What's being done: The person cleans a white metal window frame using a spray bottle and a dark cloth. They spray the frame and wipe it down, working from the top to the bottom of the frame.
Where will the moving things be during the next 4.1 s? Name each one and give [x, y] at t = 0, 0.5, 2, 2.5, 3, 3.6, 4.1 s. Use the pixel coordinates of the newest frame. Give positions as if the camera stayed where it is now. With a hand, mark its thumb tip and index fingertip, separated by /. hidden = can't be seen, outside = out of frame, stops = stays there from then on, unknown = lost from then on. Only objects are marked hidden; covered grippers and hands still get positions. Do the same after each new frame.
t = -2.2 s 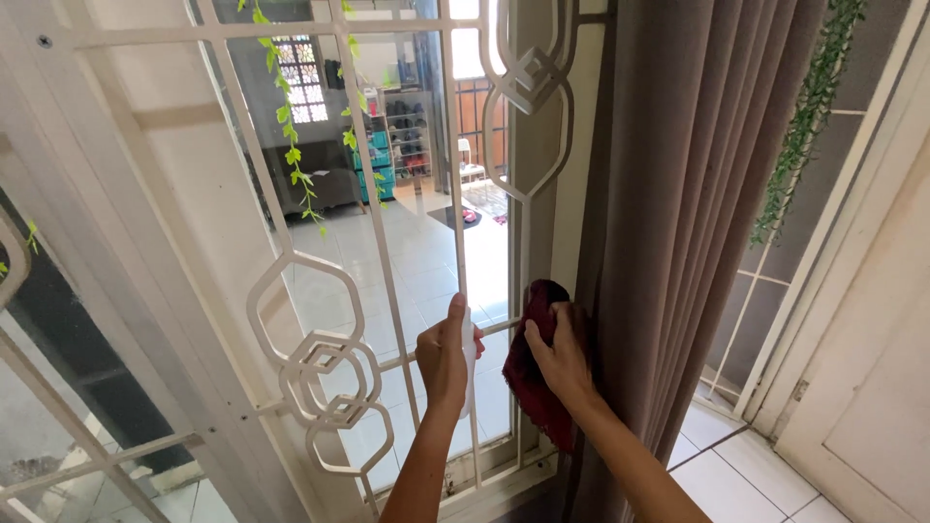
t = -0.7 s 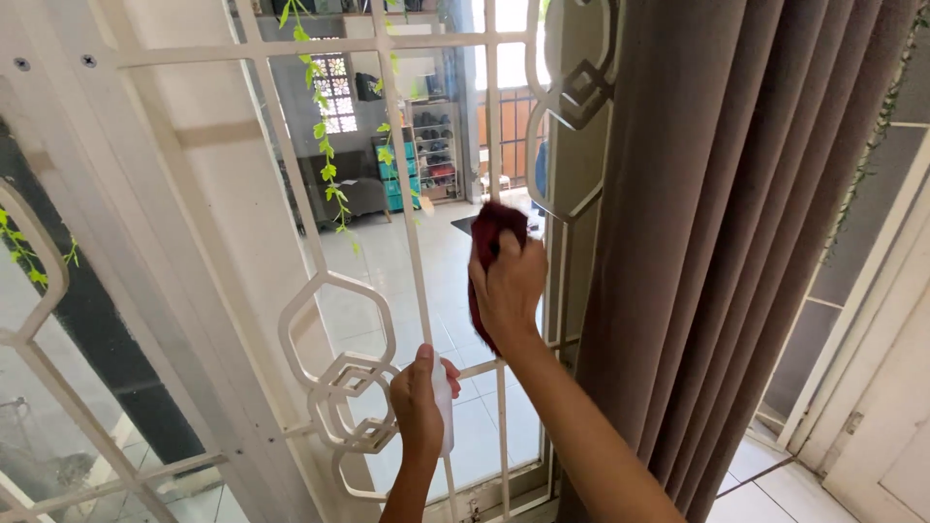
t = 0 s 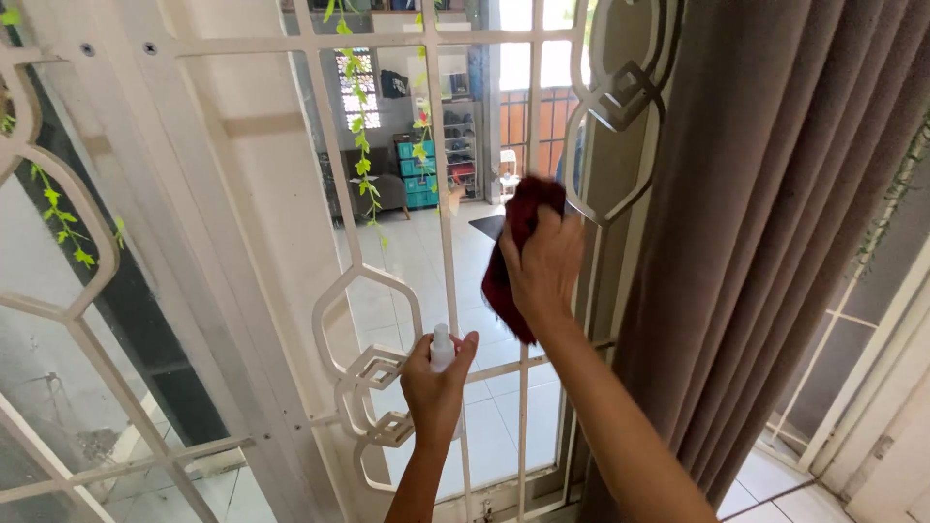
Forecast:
white spray bottle: [443, 372] [404, 391] [405, 373] [410, 386] [409, 381] [407, 382] [396, 391]
dark red cloth: [520, 254] [526, 446] [462, 255] [520, 336] [495, 232] [541, 234] [521, 242]
left hand: [470, 335]/[463, 353] [424, 351]/[421, 354] [428, 342]/[422, 343] [434, 358]/[428, 355] [435, 356]/[430, 354] [434, 357]/[426, 354] [421, 366]/[415, 365]
right hand: [509, 229]/[537, 223] [519, 391]/[539, 380] [448, 246]/[465, 226] [541, 313]/[555, 328] [475, 225]/[496, 205] [509, 222]/[538, 214] [525, 244]/[522, 259]

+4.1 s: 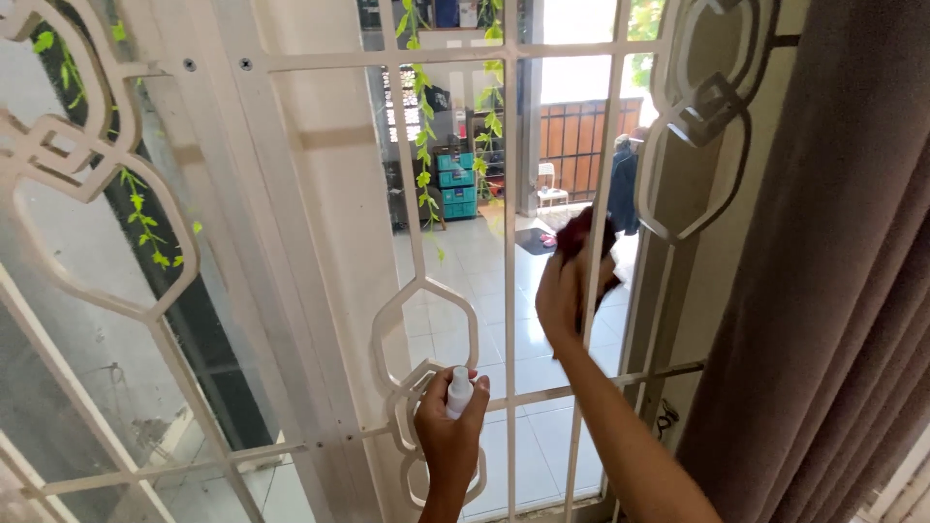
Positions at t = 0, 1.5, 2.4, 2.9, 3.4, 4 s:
white spray bottle: [458, 405] [419, 438] [455, 458] [403, 489] [402, 503] [421, 508]
dark red cloth: [584, 259] [543, 317] [588, 415] [515, 404] [496, 399] [508, 353]
left hand: [483, 381]/[477, 380] [446, 409]/[443, 406] [478, 435]/[477, 437] [423, 461]/[422, 462] [423, 469]/[419, 467] [444, 478]/[439, 477]
right hand: [587, 261]/[585, 277] [544, 292]/[569, 274] [570, 430]/[589, 410] [509, 388]/[505, 390] [460, 396]/[481, 409] [485, 343]/[499, 350]

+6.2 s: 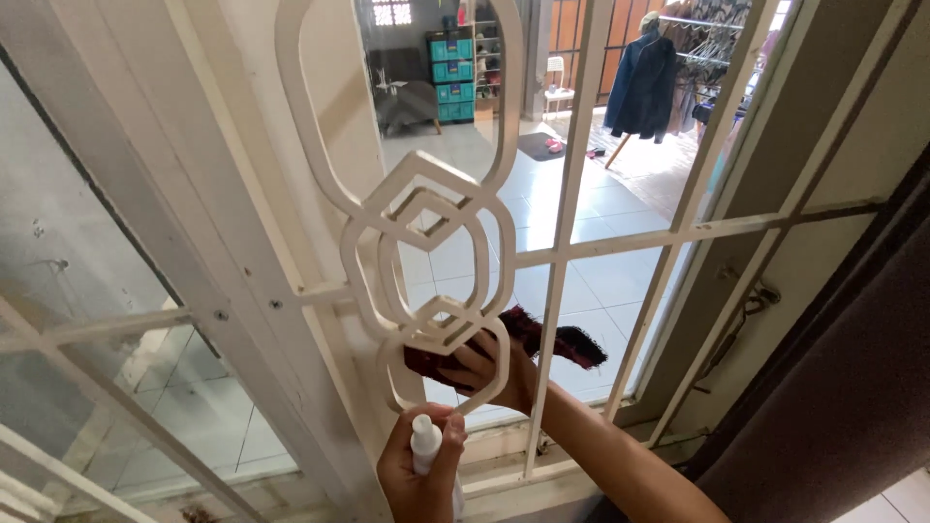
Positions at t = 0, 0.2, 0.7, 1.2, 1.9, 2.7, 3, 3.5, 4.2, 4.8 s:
white spray bottle: [429, 461] [428, 465] [410, 472] [320, 468] [259, 464] [210, 405] [170, 430] [205, 430] [233, 413] [240, 425]
dark red cloth: [506, 343] [520, 379] [541, 414] [537, 267] [350, 245] [474, 281] [455, 220] [439, 289] [449, 297] [409, 360]
left hand: [458, 418]/[454, 421] [457, 422]/[453, 425] [440, 426]/[436, 427] [354, 404]/[353, 401] [312, 391]/[316, 389] [260, 321]/[265, 317] [233, 335]/[239, 330] [265, 344]/[268, 347] [289, 332]/[293, 330] [284, 343]/[292, 320]
right hand: [447, 355]/[431, 353] [479, 401]/[457, 408] [552, 435]/[531, 400] [511, 283]/[516, 201] [349, 239]/[317, 205] [420, 123]/[444, 90] [344, 168]/[341, 159] [359, 163]/[339, 126] [384, 176]/[403, 157] [360, 277]/[367, 260]

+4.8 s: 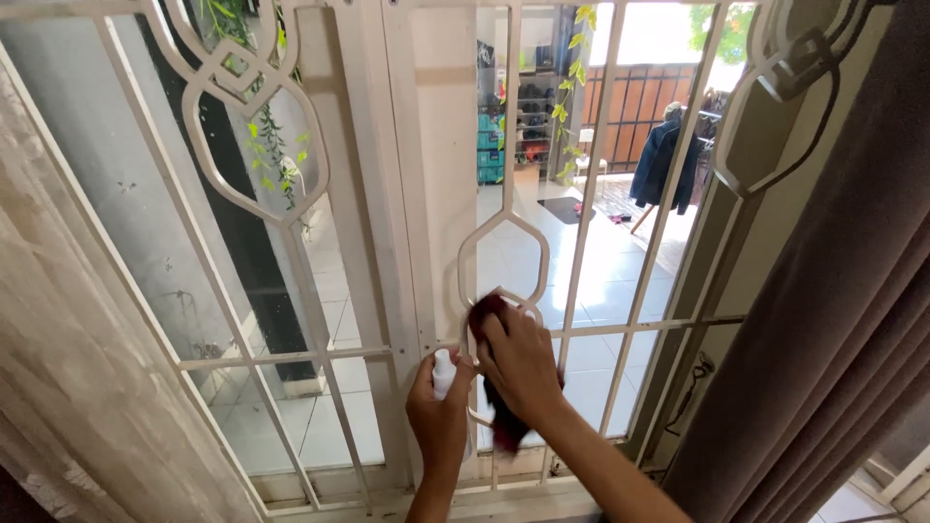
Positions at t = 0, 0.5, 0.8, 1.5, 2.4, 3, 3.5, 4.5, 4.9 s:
white spray bottle: [446, 391] [467, 381] [464, 364] [460, 366] [465, 362] [450, 373] [453, 381] [457, 388] [459, 386]
dark red cloth: [504, 375] [518, 420] [514, 399] [506, 373] [500, 366] [488, 379] [509, 397] [495, 400] [496, 394]
left hand: [466, 361]/[463, 353] [487, 351]/[485, 349] [487, 330]/[483, 332] [480, 339]/[474, 335] [492, 332]/[483, 329] [475, 340]/[466, 342] [477, 352]/[470, 348] [480, 360]/[473, 355] [481, 356]/[478, 358]
right hand: [485, 337]/[488, 329] [495, 359]/[504, 357] [512, 313]/[512, 315] [494, 304]/[504, 320] [512, 306]/[515, 319] [496, 306]/[495, 318] [500, 322]/[502, 328] [502, 332]/[498, 337] [497, 324]/[498, 337]

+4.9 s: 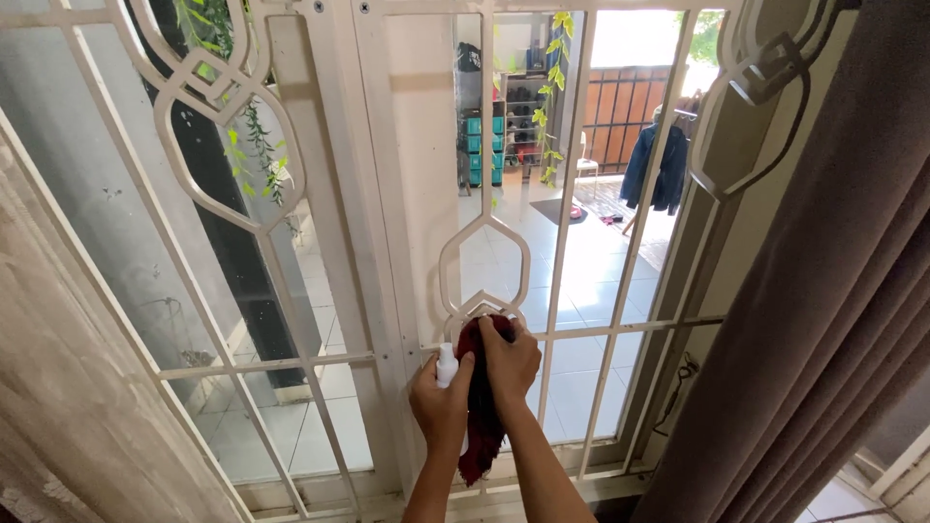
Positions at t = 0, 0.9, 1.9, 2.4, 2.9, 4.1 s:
dark red cloth: [484, 392] [477, 385] [512, 396] [508, 388] [502, 395] [461, 407]
left hand: [469, 354]/[466, 357] [465, 353]/[459, 355] [471, 369]/[468, 375] [486, 361]/[485, 362] [475, 353]/[475, 352] [450, 360]/[453, 370]
right hand: [484, 322]/[486, 336] [482, 319]/[487, 340] [505, 329]/[514, 326] [504, 325]/[516, 330] [508, 324]/[523, 342] [462, 347]/[487, 330]

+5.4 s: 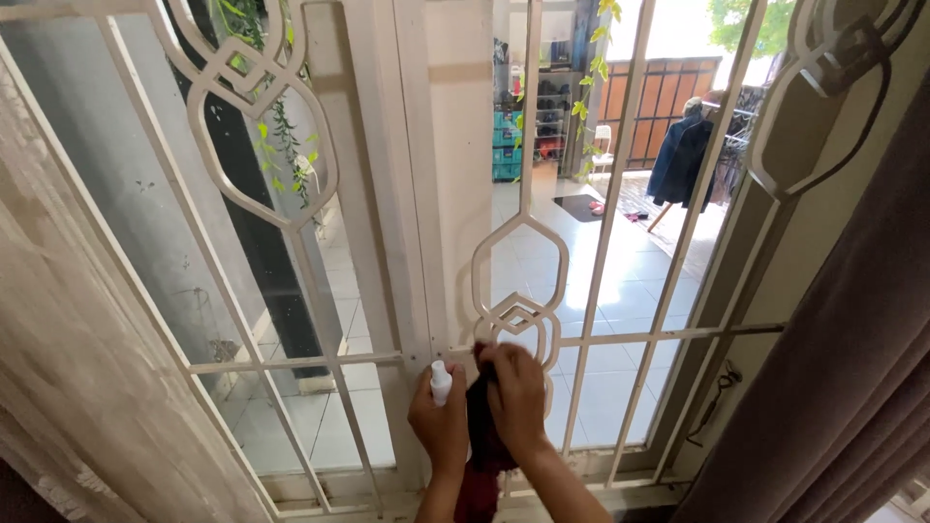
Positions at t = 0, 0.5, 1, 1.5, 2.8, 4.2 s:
white spray bottle: [443, 400] [458, 397] [478, 388] [478, 391] [477, 416] [505, 442]
dark red cloth: [485, 429] [528, 440] [512, 432] [521, 441] [556, 432] [531, 482]
left hand: [461, 372]/[461, 373] [478, 372]/[475, 368] [497, 367]/[490, 357] [498, 369]/[493, 357] [471, 387]/[482, 392] [545, 414]/[536, 412]
right hand: [493, 375]/[482, 359] [542, 394]/[535, 377] [509, 387]/[513, 359] [512, 381]/[516, 361] [505, 371]/[503, 354] [523, 469]/[538, 408]

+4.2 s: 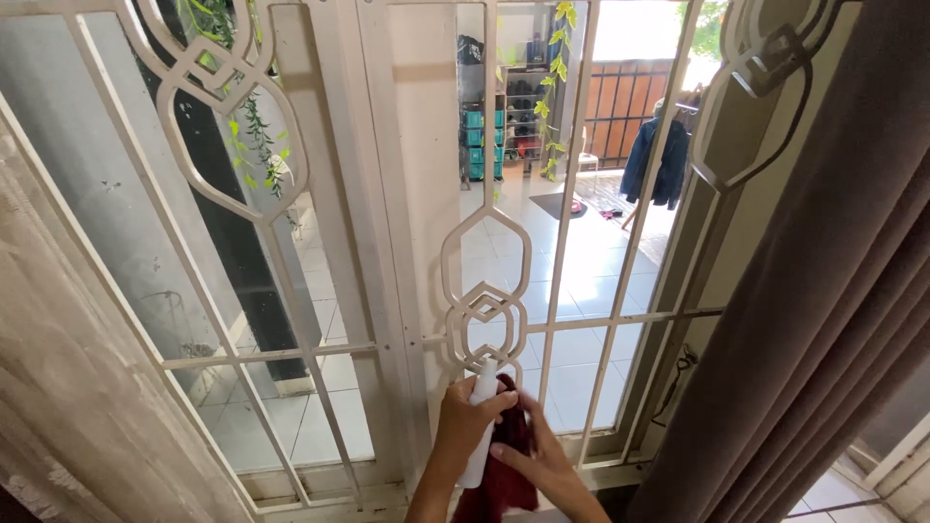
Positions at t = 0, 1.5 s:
white spray bottle: [478, 421] [470, 442]
dark red cloth: [503, 458] [526, 443]
left hand: [515, 393]/[507, 393] [484, 378]/[483, 431]
right hand: [494, 445]/[510, 390] [524, 379]/[519, 363]

